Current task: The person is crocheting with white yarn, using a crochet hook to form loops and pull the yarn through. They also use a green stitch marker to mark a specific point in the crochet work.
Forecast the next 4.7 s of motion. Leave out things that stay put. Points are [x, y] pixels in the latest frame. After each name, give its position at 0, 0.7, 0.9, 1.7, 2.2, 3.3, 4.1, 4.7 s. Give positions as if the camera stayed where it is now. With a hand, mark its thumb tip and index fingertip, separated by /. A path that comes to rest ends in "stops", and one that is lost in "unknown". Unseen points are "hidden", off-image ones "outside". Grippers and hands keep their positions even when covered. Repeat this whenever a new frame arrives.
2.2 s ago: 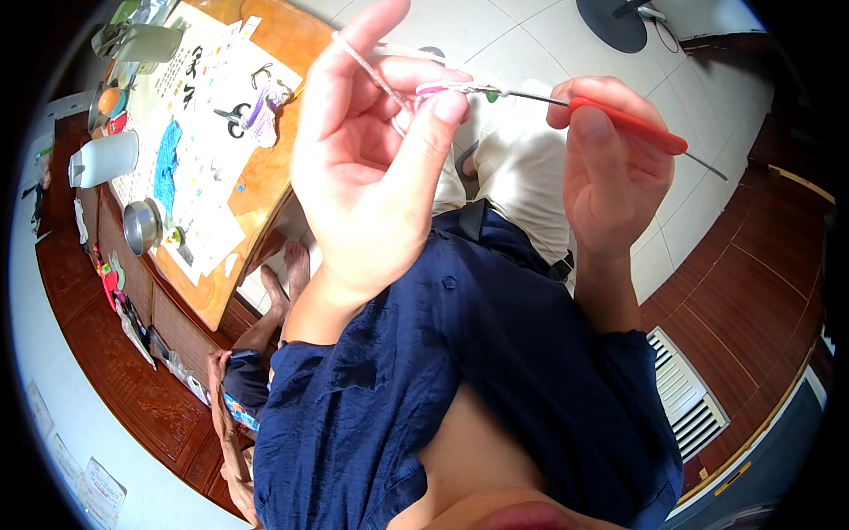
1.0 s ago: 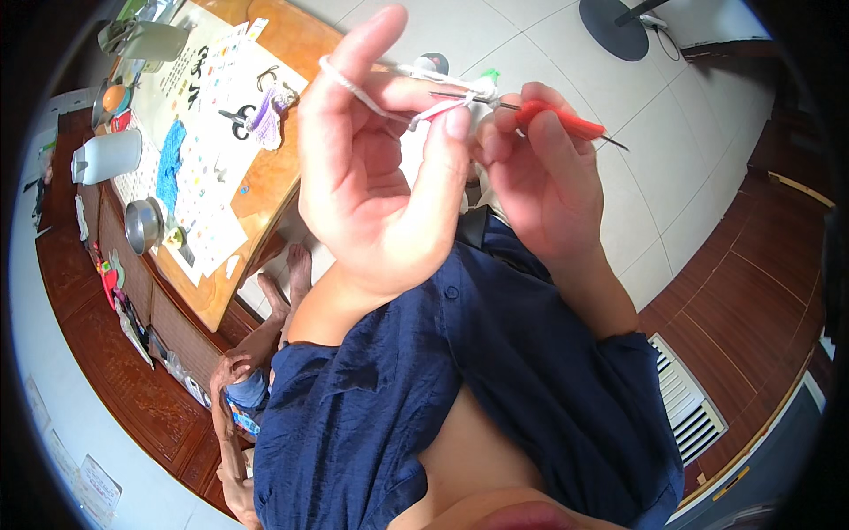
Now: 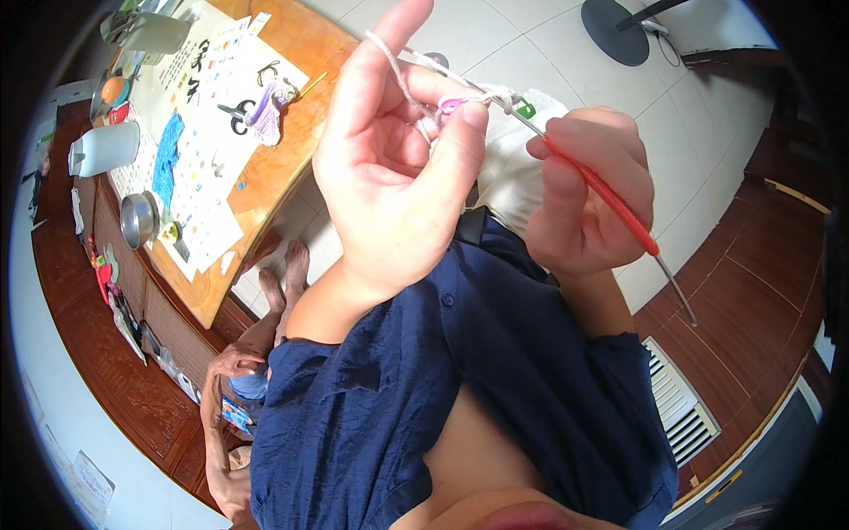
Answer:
red-handled crochet hook: [590, 182] [633, 120] [618, 101] [612, 112] [573, 92] [520, 176] [605, 128] [618, 120]
white yarn crochet piece with stitch markers: [486, 99] [498, 112] [497, 106] [481, 105] [484, 107] [465, 82] [484, 101] [489, 125]
left hand: [480, 111]/[428, 16] [499, 123]/[460, 21] [499, 123]/[467, 19] [476, 109]/[448, 20] [477, 117]/[467, 37] [465, 91]/[435, 20] [473, 106]/[461, 33] [480, 124]/[486, 44]
right hand: [518, 156]/[554, 129] [632, 119]/[599, 91] [623, 100]/[582, 75] [613, 113]/[576, 90] [586, 89]/[534, 74] [491, 132]/[497, 109] [575, 126]/[569, 97] [611, 125]/[581, 93]

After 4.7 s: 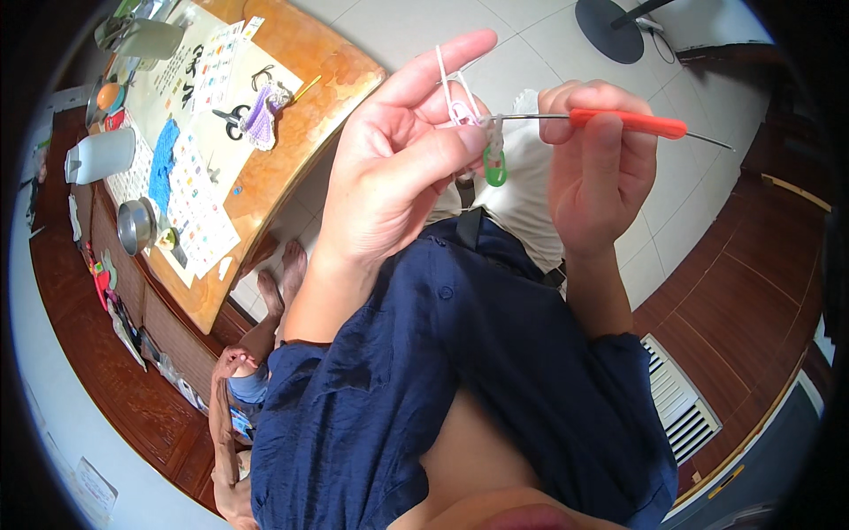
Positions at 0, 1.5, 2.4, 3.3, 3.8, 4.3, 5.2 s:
red-handled crochet hook: [614, 121] [561, 206] [587, 183] [591, 136] [585, 132] [579, 129] [595, 138]
white yarn crochet piece with stitch markers: [483, 129] [474, 112] [476, 106] [471, 105] [470, 113] [466, 117] [455, 104]
left hand: [473, 128]/[479, 45] [467, 115]/[369, 20] [477, 105]/[381, 1] [469, 119]/[336, 21] [464, 128]/[337, 31] [467, 131]/[337, 30] [450, 109]/[361, 28]
right hand: [606, 127]/[576, 94] [497, 167]/[524, 147] [523, 151]/[563, 133] [554, 127]/[566, 99] [560, 127]/[555, 96] [551, 122]/[544, 95] [560, 130]/[564, 100]

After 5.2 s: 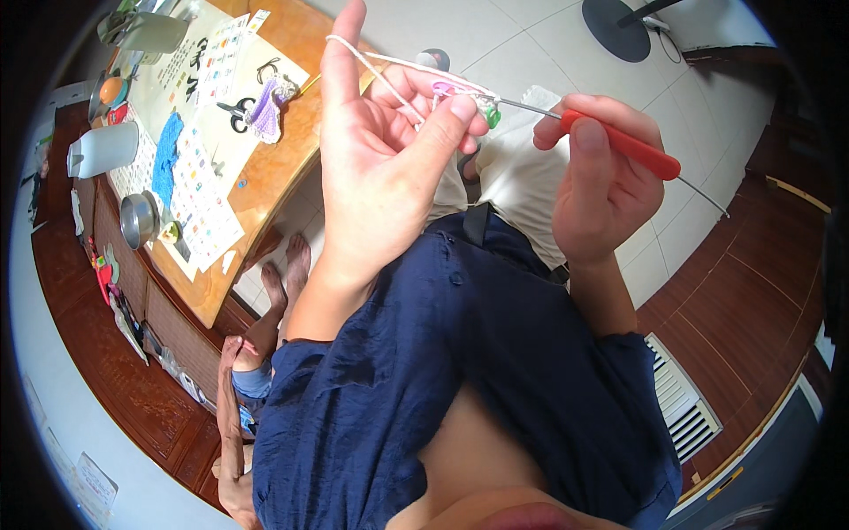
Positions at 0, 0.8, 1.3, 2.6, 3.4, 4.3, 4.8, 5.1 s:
red-handled crochet hook: [610, 136] [554, 219] [571, 167] [593, 147] [595, 90] [560, 88] [589, 110] [587, 103]
left hand: [465, 103]/[374, 19] [441, 94]/[359, 13] [454, 98]/[369, 7] [479, 100]/[374, 9] [471, 101]/[359, 3] [456, 99]/[372, 17] [467, 89]/[396, 30] [433, 68]/[381, 18]
right hand: [575, 128]/[580, 97] [488, 167]/[507, 148] [505, 150]/[520, 123] [538, 128]/[549, 101] [600, 87]/[551, 72] [572, 80]/[510, 73] [590, 102]/[543, 72] [589, 96]/[540, 72]

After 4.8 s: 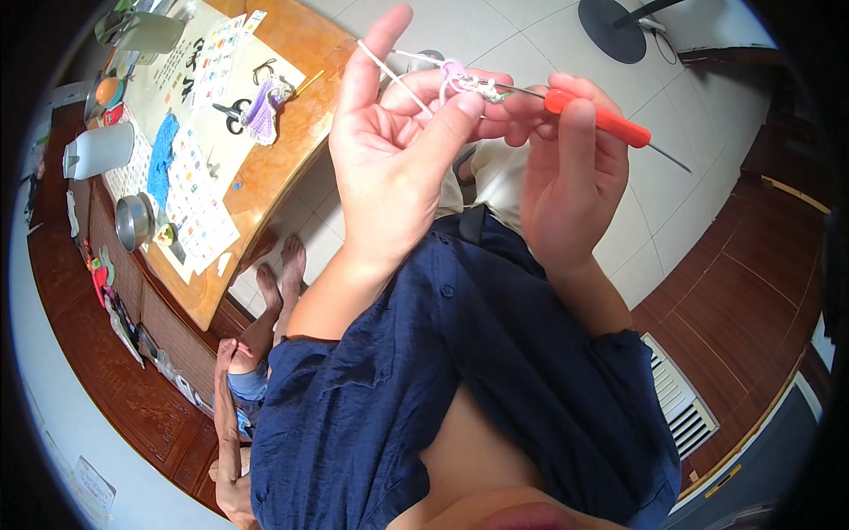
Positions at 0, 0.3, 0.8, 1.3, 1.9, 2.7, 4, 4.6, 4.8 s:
red-handled crochet hook: [586, 113] [585, 106] [579, 104] [579, 108] [561, 123] [527, 161] [583, 140] [595, 130] [594, 132]
white yarn crochet piece with stitch markers: [472, 86] [467, 88] [465, 86] [468, 85] [468, 89] [468, 101] [471, 127] [465, 146] [457, 152]
left hand: [464, 92]/[394, 32] [431, 71]/[378, 20] [440, 83]/[379, 21] [454, 88]/[389, 19] [461, 91]/[403, 18] [462, 104]/[426, 36] [465, 139]/[457, 39] [461, 157]/[471, 46] [454, 158]/[475, 50]
right hand: [587, 105]/[541, 75] [587, 99]/[538, 75] [578, 97]/[530, 75] [572, 102]/[539, 73] [540, 114]/[521, 78] [474, 139]/[480, 107] [566, 139]/[539, 108] [598, 137]/[557, 108] [593, 136]/[555, 113]

